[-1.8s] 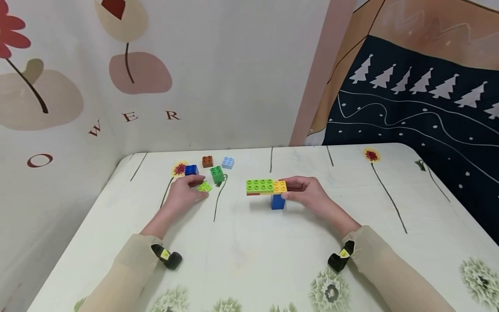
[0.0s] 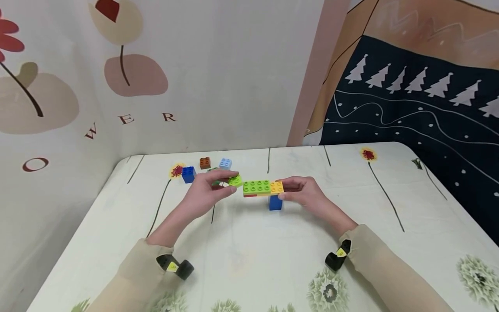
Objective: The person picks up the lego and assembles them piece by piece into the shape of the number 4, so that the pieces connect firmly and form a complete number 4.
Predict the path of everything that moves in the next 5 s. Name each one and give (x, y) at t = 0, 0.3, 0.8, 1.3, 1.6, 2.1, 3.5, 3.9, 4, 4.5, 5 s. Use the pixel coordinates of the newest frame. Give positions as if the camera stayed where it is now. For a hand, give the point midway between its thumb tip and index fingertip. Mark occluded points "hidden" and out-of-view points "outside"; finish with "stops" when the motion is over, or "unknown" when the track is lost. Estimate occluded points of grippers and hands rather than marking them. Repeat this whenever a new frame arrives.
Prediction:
small lime green lego plate: (235, 181) (254, 177) (273, 181) (277, 184) stops
left hand: (230, 182) (249, 178) (268, 182) (271, 186) (272, 187) (271, 187) (271, 190) (264, 187) (258, 184) (213, 167) (208, 169)

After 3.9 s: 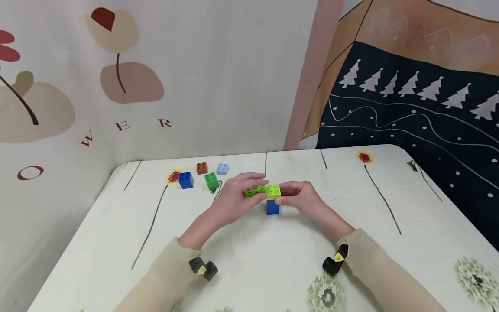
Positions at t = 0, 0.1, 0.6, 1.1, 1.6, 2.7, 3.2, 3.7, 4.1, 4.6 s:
green square lego brick: (211, 181) (211, 181) (211, 181) (211, 181) (211, 181) (211, 181) (215, 179) (222, 173) (234, 174) (254, 176)
left hand: (260, 191) (254, 189) (210, 172) (205, 173) (204, 175) (205, 177) (207, 176) (214, 173) (225, 174) (243, 174)

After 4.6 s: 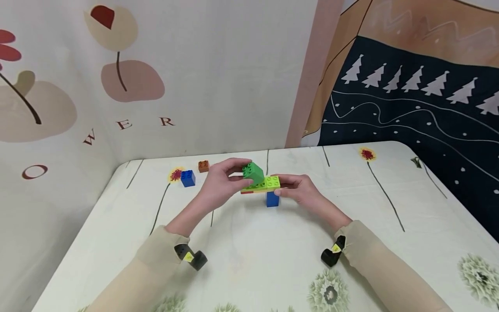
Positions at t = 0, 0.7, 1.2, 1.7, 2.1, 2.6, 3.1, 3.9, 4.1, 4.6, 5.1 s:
green square lego brick: (253, 173) (267, 174) (269, 175) (270, 175) stops
left hand: (245, 172) (260, 172) (262, 173) (264, 174) (265, 174) (266, 174) (268, 175) (260, 175) (243, 172) (188, 168) (170, 173)

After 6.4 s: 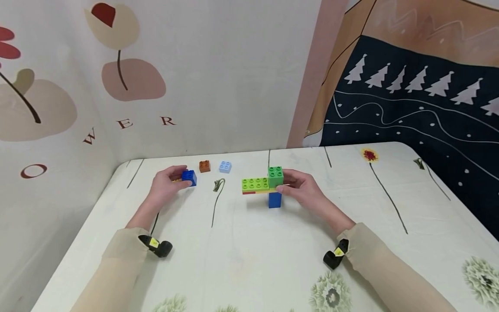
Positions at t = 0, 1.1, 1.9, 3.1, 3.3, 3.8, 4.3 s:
dark blue square lego brick: (189, 178) (208, 177) (235, 178) (246, 179) stops
left hand: (180, 175) (198, 175) (225, 176) (238, 178) stops

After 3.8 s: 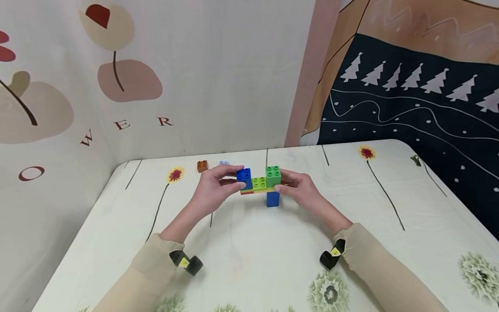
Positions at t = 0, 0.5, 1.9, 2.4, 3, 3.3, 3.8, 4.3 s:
left hand: (236, 177) (237, 176) (238, 176) (235, 177) (202, 170) (203, 166) (214, 163) (219, 160)

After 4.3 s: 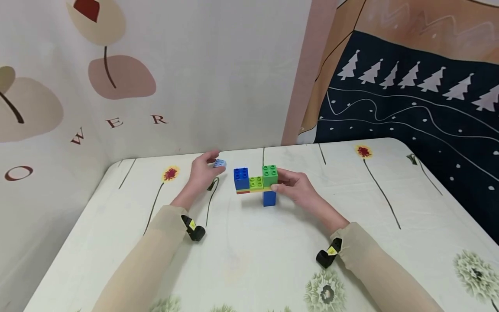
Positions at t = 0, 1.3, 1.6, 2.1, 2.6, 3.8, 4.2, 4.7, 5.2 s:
small light blue lego plate: (220, 164) (219, 163) (221, 160) (231, 154) (247, 156) (271, 165) stops
left hand: (215, 159) (213, 162) (216, 160) (225, 152) (241, 154) (265, 166) stops

